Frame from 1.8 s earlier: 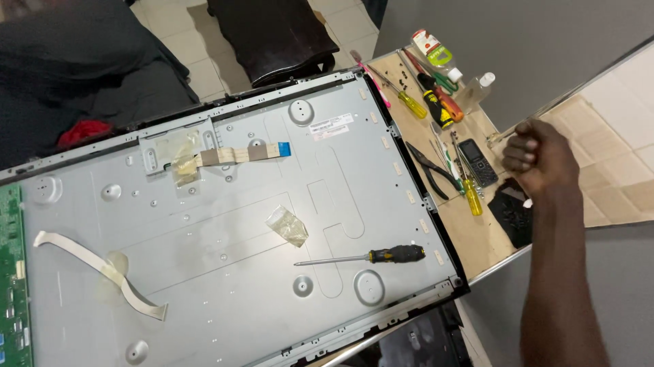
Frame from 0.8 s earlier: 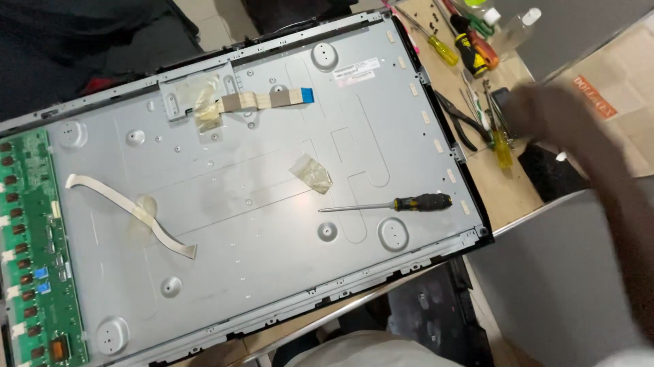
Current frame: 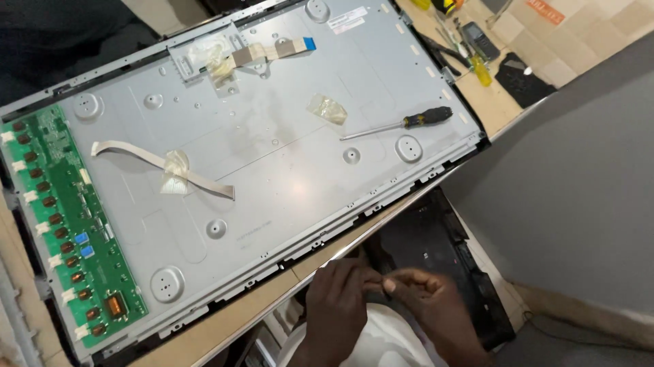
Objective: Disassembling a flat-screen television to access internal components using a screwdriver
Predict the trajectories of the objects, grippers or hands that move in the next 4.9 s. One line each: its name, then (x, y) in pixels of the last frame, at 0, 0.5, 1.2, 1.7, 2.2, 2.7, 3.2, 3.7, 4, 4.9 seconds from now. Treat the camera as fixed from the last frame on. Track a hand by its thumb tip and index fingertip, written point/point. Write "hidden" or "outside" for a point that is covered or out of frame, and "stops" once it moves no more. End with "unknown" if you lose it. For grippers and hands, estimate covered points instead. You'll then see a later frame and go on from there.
black and yellow screwdriver: (406, 123) (406, 123) (406, 123) (406, 123) (406, 123) (406, 123) (406, 123) (445, 111) (560, 126) (499, 148)
left hand: (365, 278)/(374, 277) (393, 248)/(393, 238) (343, 219)/(341, 211) (341, 214)/(337, 209) (324, 223)/(320, 215) (316, 227)/(311, 219) (302, 237)/(295, 231) (435, 205)/(432, 203) (431, 213)/(439, 188) (422, 208)/(434, 176)
right hand: (385, 282)/(377, 282) (414, 238)/(411, 238) (436, 179)/(437, 172) (434, 178)/(435, 176) (433, 182)/(434, 173) (351, 164)/(345, 163) (350, 127)/(339, 115) (464, 116)/(451, 106) (578, 137)/(578, 106) (516, 155)/(524, 126)

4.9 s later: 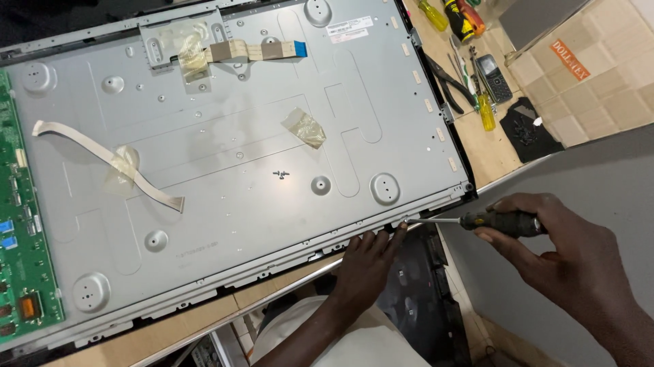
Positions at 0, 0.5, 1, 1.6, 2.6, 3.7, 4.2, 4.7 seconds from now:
black and yellow screwdriver: (472, 221) (481, 222) (508, 231) (513, 234) (526, 253) (484, 230) (479, 228) (458, 224)
small screw: hidden hidden (394, 235) (397, 236) (419, 229) (407, 224) (407, 223) hidden
left hand: (385, 254)/(403, 225) (398, 252)/(396, 226) (393, 240)/(400, 236) (384, 237)/(400, 234) (391, 250)/(404, 229) (373, 275)/(396, 258) (374, 275)/(394, 264) (422, 234)/(432, 211)
right hand: (487, 237)/(504, 206) (503, 233)/(525, 201) (546, 239)/(569, 207) (554, 244)/(576, 212) (538, 266)/(529, 248) (497, 241)/(493, 227) (492, 241)/(485, 225) (464, 215)/(489, 226)

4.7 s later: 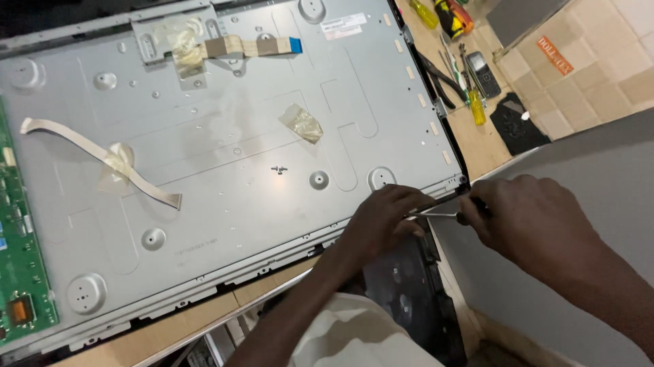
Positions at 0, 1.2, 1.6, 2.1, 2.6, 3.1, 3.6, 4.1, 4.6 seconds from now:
black and yellow screwdriver: (460, 215) (454, 214) (457, 214) (461, 221) (455, 219) (458, 213) (455, 221) (460, 215) (475, 226)
left hand: (423, 228)/(432, 204) (430, 219)/(428, 224) (425, 216)/(429, 224) (433, 221)/(429, 226) (427, 219)/(427, 226) (431, 225)/(429, 225) (429, 220)/(429, 225) (428, 219)/(432, 225) (374, 227)/(396, 214)
right hand: (464, 206)/(488, 217) (473, 218)/(481, 196) (465, 211)/(496, 208) (470, 220)/(481, 184) (461, 212)/(484, 208) (452, 211)/(486, 204) (461, 236)/(477, 221) (461, 215)/(500, 210) (480, 218)/(488, 224)

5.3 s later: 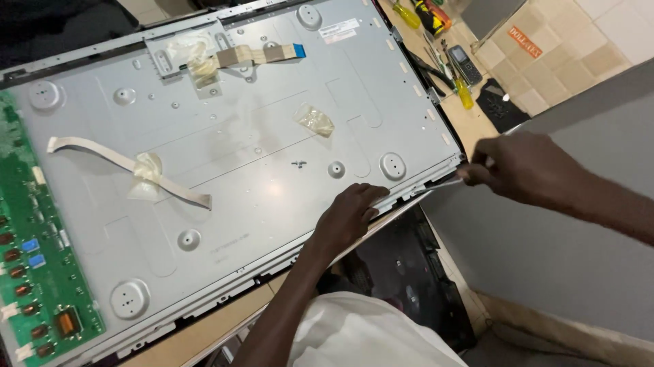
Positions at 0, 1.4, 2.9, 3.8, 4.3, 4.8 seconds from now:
black and yellow screwdriver: (460, 179) (481, 193) (479, 189) (409, 214) (394, 274) (387, 304)
small screw: hidden hidden hidden (320, 195) (297, 241) (287, 264)
left hand: (374, 211)/(387, 193) (359, 219)/(381, 195) (306, 159)/(309, 159) (316, 191)/(318, 190) (293, 236)/(297, 235) (280, 261)/(288, 259)
right hand: (465, 179)/(480, 177) (483, 194)/(486, 203) (500, 205)/(500, 185) (435, 229)/(427, 209) (413, 295)/(412, 268) (406, 336)/(409, 300)

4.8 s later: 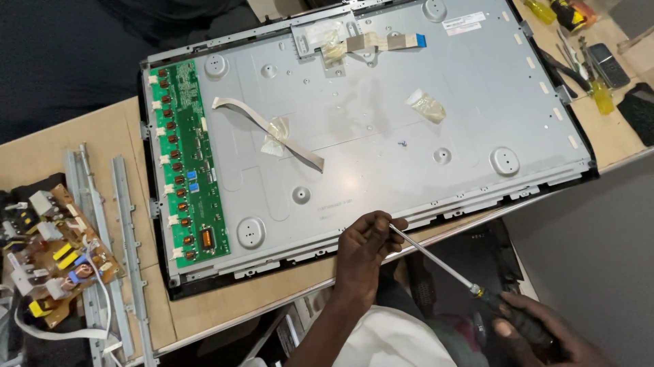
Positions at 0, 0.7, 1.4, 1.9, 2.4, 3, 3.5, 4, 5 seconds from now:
black and yellow screwdriver: (479, 292) (453, 297) (471, 301) (569, 291) (542, 242) (526, 227) (524, 206) (523, 192) (505, 196)
small screw: (390, 225) (377, 220) (398, 209) (462, 223) (457, 212) (453, 207) hidden hidden hidden
left hand: (386, 220)/(390, 222) (373, 219)/(377, 215) (406, 221)/(407, 214) (463, 227)/(477, 225) (478, 226)/(490, 225) (472, 220)/(486, 220) (470, 208)/(481, 193) (477, 201)/(486, 203) (457, 205)/(476, 213)
right hand: (499, 325)/(506, 294) (477, 327)/(476, 305) (492, 320)/(487, 315) (625, 327)/(644, 310) (573, 258)/(597, 243) (547, 241)/(563, 220) (517, 199)/(575, 221) (493, 194)/(550, 195) (509, 187)/(521, 173)

